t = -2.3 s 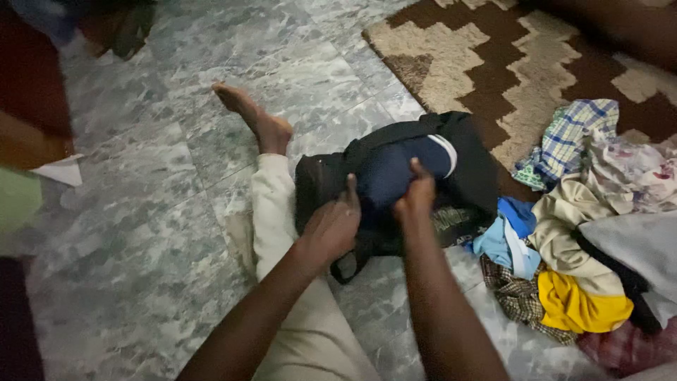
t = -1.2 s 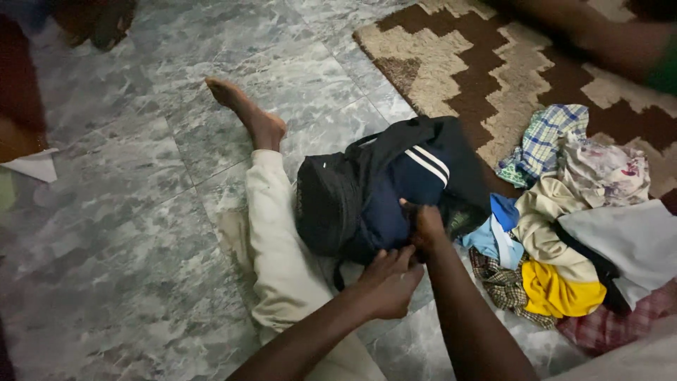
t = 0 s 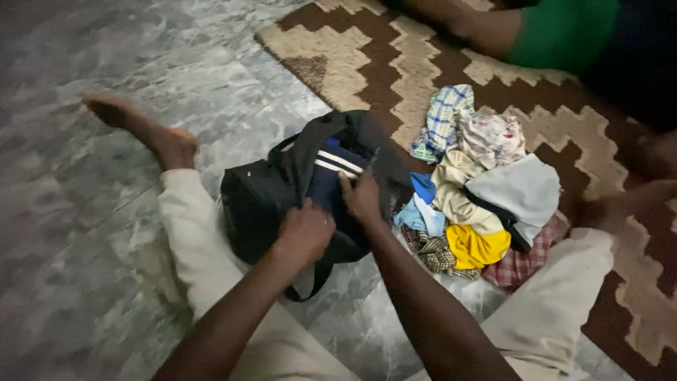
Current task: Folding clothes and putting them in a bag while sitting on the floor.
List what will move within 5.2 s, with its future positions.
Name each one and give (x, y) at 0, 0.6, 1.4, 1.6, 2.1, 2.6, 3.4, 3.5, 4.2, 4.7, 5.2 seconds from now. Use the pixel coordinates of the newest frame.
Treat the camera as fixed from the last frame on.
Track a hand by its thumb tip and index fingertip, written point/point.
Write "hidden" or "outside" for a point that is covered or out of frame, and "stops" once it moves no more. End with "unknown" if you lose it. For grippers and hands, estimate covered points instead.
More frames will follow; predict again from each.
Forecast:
black duffel bag: (312, 196) (317, 189) (312, 183) (315, 183) (310, 183) (307, 181) (330, 211) (332, 216) (333, 205) (332, 212) (319, 199)
navy garment with white stripes: (333, 182) (330, 169) (312, 170) (312, 180) (313, 171) (309, 174) (311, 200) (311, 200) (320, 194) (320, 212) (308, 181)
left hand: (313, 239)/(315, 225) (319, 224)/(329, 200) (273, 203)/(281, 192) (270, 199)/(274, 189) (279, 211)/(281, 198) (279, 242)/(279, 238) (241, 231)/(244, 225) (242, 229)/(247, 219) (277, 215)/(278, 213) (288, 213)/(238, 193) (272, 166)/(256, 143)
right hand: (338, 176)/(367, 165) (322, 182)/(349, 155) (280, 214)/(276, 191) (279, 222)/(273, 206) (292, 201)/(287, 171) (281, 213)/(276, 184) (375, 182)/(380, 172) (358, 196)/(358, 190) (299, 212)/(287, 192) (337, 191)/(359, 196) (300, 197)/(345, 168)

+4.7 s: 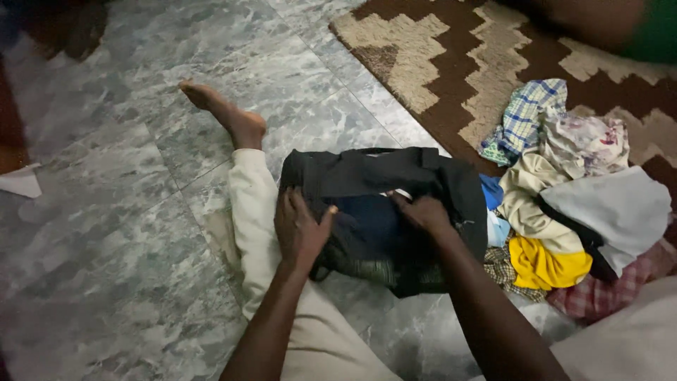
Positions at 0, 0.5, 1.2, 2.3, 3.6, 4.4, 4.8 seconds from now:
black duffel bag: (383, 217) (370, 201) (369, 183) (359, 184) (374, 209) (351, 162) (360, 163)
navy garment with white stripes: (368, 217) (359, 186) (369, 192) (359, 178) (371, 192) (358, 151) (357, 151)
light blue boxer briefs: (497, 229) (497, 229) (497, 229) (497, 229) (497, 229) (497, 229) (485, 213)
left hand: (338, 213)/(292, 187) (327, 165)/(313, 140) (363, 260)/(358, 254) (384, 194)/(371, 178) (404, 233)/(391, 190) (382, 174)/(365, 151) (454, 260)/(449, 258)
right hand: (392, 195)/(415, 203) (352, 197)/(404, 172) (349, 207)/(354, 178) (432, 192)/(451, 203) (474, 237)/(477, 238) (459, 228)/(458, 224) (489, 243)/(502, 235)

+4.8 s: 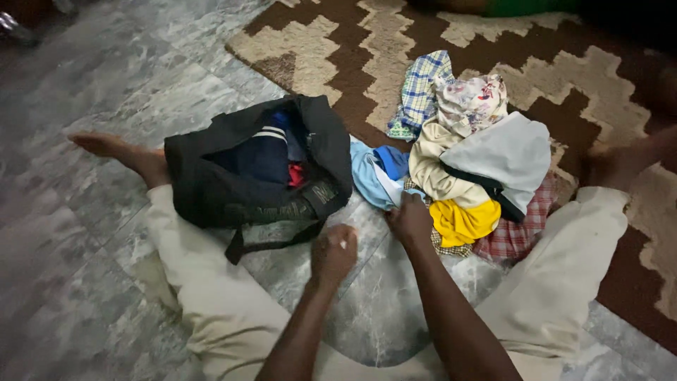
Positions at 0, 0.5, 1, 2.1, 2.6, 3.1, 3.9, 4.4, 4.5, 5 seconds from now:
light blue boxer briefs: (379, 182) (384, 198) (380, 232) (373, 267) (384, 249) (389, 234) (368, 223) (394, 218) (393, 220) (383, 208)
left hand: (353, 232)/(351, 232) (388, 219)/(372, 215) (354, 242)/(354, 231) (368, 235)/(377, 237) (374, 224)/(390, 197) (381, 208)/(386, 189) (362, 197)/(354, 190) (383, 201)/(358, 196) (384, 200)/(371, 191) (387, 193)/(382, 188)
right hand: (392, 208)/(403, 198) (387, 242)/(388, 238) (371, 289)/(376, 286) (380, 247)/(386, 233) (398, 224)/(391, 217) (400, 194)/(395, 191) (404, 183)/(393, 181) (385, 176)/(388, 178) (384, 179)/(389, 181) (393, 165)/(396, 172)

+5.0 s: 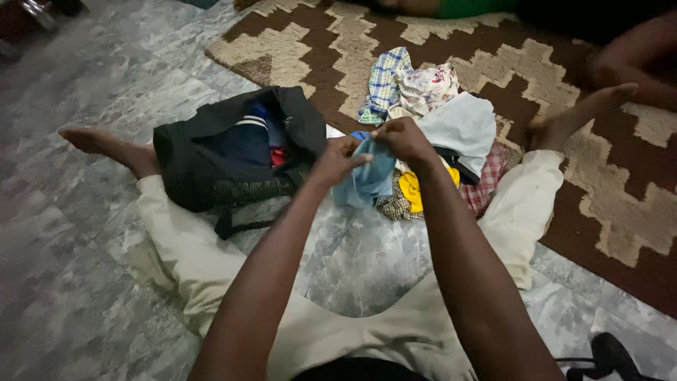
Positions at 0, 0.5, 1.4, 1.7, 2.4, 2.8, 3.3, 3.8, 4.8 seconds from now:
light blue boxer briefs: (366, 175) (368, 173) (383, 182) (385, 183) (371, 176) (372, 205) (362, 179) (378, 194) (423, 181)
left hand: (369, 158)/(364, 155) (332, 148)/(336, 145) (342, 178)/(333, 180) (334, 188)/(356, 195) (328, 149)/(353, 158) (336, 197)/(338, 196) (312, 214)/(314, 196) (332, 193)/(329, 179) (407, 243)/(411, 232)
right hand: (373, 135)/(376, 142) (392, 130)/(394, 138) (427, 141)/(414, 142) (412, 151)/(404, 161) (419, 154)/(400, 152) (416, 206)/(414, 203) (413, 196)/(411, 185) (431, 172)/(433, 158) (441, 135)/(443, 147)

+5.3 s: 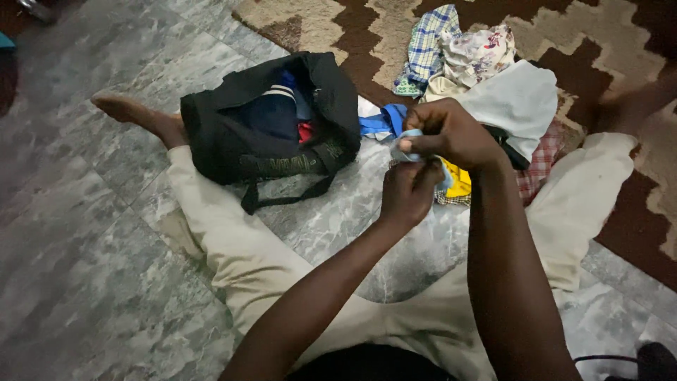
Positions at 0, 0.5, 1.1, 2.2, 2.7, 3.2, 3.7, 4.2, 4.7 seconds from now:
light blue boxer briefs: (425, 157) (415, 158) (399, 136) (399, 128) (396, 124) (425, 106) (421, 117) (409, 122) (415, 82)
left hand: (442, 167)/(434, 180) (410, 153)/(391, 141) (371, 103)/(395, 107) (319, 108)/(302, 107) (330, 57)/(331, 62) (353, 64)/(346, 78) (345, 85)/(342, 82) (337, 83)/(335, 95) (323, 82)/(321, 79)
right hand: (403, 146)/(416, 143) (410, 122)/(421, 121) (381, 140)/(396, 129) (505, 99)/(504, 83) (477, 111)/(479, 112) (529, 90)/(526, 73) (515, 92)/(515, 94) (510, 86)/(504, 86) (500, 96)/(498, 69)

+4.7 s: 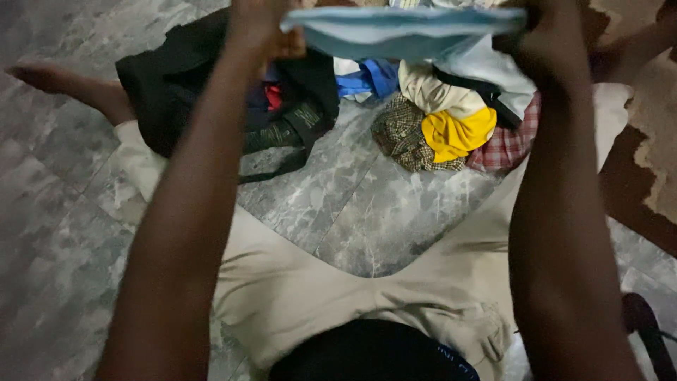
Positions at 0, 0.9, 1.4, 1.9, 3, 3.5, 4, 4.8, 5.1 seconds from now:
light blue boxer briefs: (402, 32) (397, 121) (422, 35) (395, 159) (395, 158) (392, 157) (396, 157) (374, 153) (372, 153)
left hand: (292, 33)/(290, 29) (322, 133)/(324, 135) (310, 35)/(311, 49) (332, 197)/(324, 199) (327, 145)/(325, 148) (389, 190)/(381, 184) (355, 189)/(334, 179) (344, 196)/(339, 193) (344, 194)/(344, 199)
right hand: (500, 48)/(499, 14) (491, 89)/(490, 73) (507, 85)/(506, 82) (462, 190)/(473, 187) (453, 196)/(464, 201) (452, 193)/(456, 195) (444, 191)/(443, 185) (383, 196)/(392, 191) (363, 198)/(374, 191)

